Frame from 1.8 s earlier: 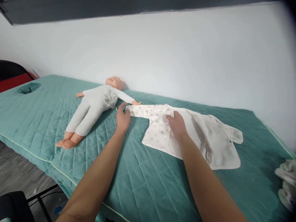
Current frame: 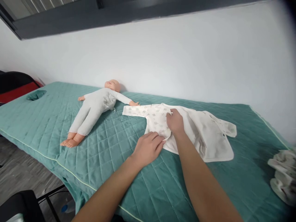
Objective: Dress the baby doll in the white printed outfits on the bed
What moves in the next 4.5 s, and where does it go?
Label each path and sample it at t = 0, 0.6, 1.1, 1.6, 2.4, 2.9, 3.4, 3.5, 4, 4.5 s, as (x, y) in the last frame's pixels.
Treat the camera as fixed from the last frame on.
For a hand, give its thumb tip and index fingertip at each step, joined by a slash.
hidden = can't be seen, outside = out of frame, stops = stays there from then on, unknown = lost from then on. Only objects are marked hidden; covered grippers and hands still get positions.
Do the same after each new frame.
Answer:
white printed baby shirt: (186, 130) (179, 128) (180, 128) (179, 127) (181, 127) (180, 128) (178, 129) (177, 128) (175, 129) (176, 130)
left hand: (163, 141)/(164, 141) (124, 130)/(119, 126) (143, 134)/(147, 132) (143, 133)/(147, 133) (144, 133)/(147, 132) (145, 134)/(149, 134) (147, 137)/(151, 137) (146, 137)/(151, 137) stops
right hand: (168, 113)/(167, 111) (148, 117)/(147, 108) (150, 115)/(150, 110) (155, 105)/(154, 106) (154, 105)/(154, 106) (148, 119)/(152, 112) (157, 145)/(149, 144) (174, 136)/(166, 132) (227, 128)/(230, 125) (228, 125)/(228, 117)

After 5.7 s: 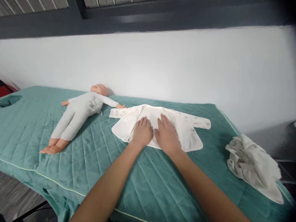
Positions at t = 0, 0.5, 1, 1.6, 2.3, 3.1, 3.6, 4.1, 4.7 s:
baby doll: (83, 106) (83, 106) (83, 106) (83, 106) (83, 106) (83, 106) (83, 106) (88, 104) (161, 116)
left hand: (151, 127)/(149, 120) (146, 119)/(141, 109) (147, 118)/(141, 109) (150, 119)/(145, 112) (149, 113)/(145, 105) (148, 129)/(147, 122) (63, 111)/(65, 109) (71, 104)/(79, 108) unknown
right hand: (158, 128)/(158, 118) (158, 119)/(168, 113) (160, 119)/(170, 110) (157, 120)/(163, 114) (155, 121)/(161, 115) (153, 131)/(158, 122) (99, 98)/(105, 88) (90, 84)/(99, 87) (161, 90)/(170, 85)

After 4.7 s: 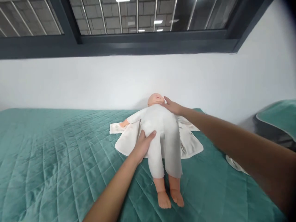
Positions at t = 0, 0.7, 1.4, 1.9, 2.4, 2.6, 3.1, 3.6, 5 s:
baby doll: (160, 125) (159, 128) (165, 130) (168, 129) (167, 129) (167, 129) (166, 129) (154, 130) (149, 134)
white printed baby shirt: (139, 137) (143, 143) (145, 139) (147, 138) (145, 140) (145, 139) (144, 136) (173, 137) (145, 131)
right hand: (158, 101)/(163, 96) (135, 119)/(134, 115) (133, 123)/(138, 121) (136, 125)/(141, 122) (136, 123)/(139, 120) (137, 117)/(140, 116) (179, 120)/(177, 122) (167, 123)/(164, 118) (163, 128)/(159, 121)

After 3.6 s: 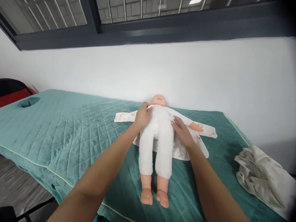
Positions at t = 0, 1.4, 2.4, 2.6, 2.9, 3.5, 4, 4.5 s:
baby doll: (157, 125) (151, 128) (151, 128) (149, 127) (149, 126) (149, 126) (152, 129) (152, 131)
white printed baby shirt: (177, 137) (148, 125) (152, 122) (151, 120) (167, 136) (177, 132) (168, 131) (157, 128)
left hand: (150, 107)/(150, 108) (138, 143)/(138, 144) (186, 126)/(186, 123) (183, 124)/(186, 121) (176, 121)/(180, 116) (177, 122)/(176, 119) (175, 115)/(182, 116) (153, 106)/(157, 106)
right hand: (171, 121)/(171, 116) (165, 125)/(164, 118) (196, 130)/(198, 122) (199, 130)/(200, 121) (184, 129)/(190, 130) (216, 116)/(217, 124) (172, 127)/(173, 123) (170, 128)/(168, 122)

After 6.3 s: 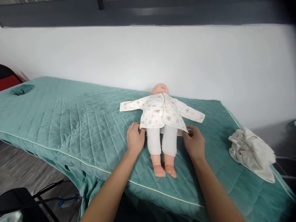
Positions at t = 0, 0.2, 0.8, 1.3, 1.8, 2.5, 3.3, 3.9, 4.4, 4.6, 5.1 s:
baby doll: (161, 116) (161, 116) (161, 116) (161, 116) (162, 116) (165, 108) (164, 111) stops
white printed baby shirt: (162, 112) (163, 113) (164, 112) (165, 113) (163, 112) (166, 106) stops
left hand: (142, 127)/(143, 126) (141, 130)/(142, 129) (149, 128)/(151, 122) (144, 120)/(144, 121) (149, 109)/(153, 109) (153, 102)/(156, 101) (144, 99)/(148, 98) (124, 99)/(125, 95) (125, 102)/(122, 97) (128, 104)/(123, 98) (147, 127)/(146, 112)
right hand: (184, 131)/(184, 128) (184, 133)/(185, 128) (182, 132)/(178, 124) (185, 131)/(182, 131) (177, 111)/(172, 110) (179, 106)/(176, 104) (186, 106)/(184, 105) (208, 108)/(202, 103) (208, 110)/(212, 107) (193, 112)/(198, 106) (176, 128)/(179, 116)

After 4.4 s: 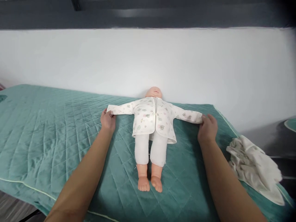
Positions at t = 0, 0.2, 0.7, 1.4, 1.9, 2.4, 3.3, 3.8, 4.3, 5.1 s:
white printed baby shirt: (154, 117) (153, 117) (154, 117) (154, 117) (154, 117) (167, 120) (171, 124) stops
crumpled white garment: (254, 165) (254, 165) (254, 165) (254, 165) (254, 165) (254, 165) (254, 165) (254, 165) (249, 162) outside
left hand: (112, 111)/(108, 106) (114, 114)/(108, 108) (135, 141)/(133, 125) (133, 135)/(133, 132) (131, 134)/(131, 131) (125, 121)/(125, 128) (119, 126)/(117, 136) stops
right hand: (201, 117)/(204, 113) (185, 121)/(190, 114) (168, 142)/(169, 128) (174, 142)/(173, 129) (175, 139)/(175, 128) (182, 131)/(183, 135) (191, 133)/(191, 138) (229, 169)/(229, 166) (248, 167)/(270, 169) unknown

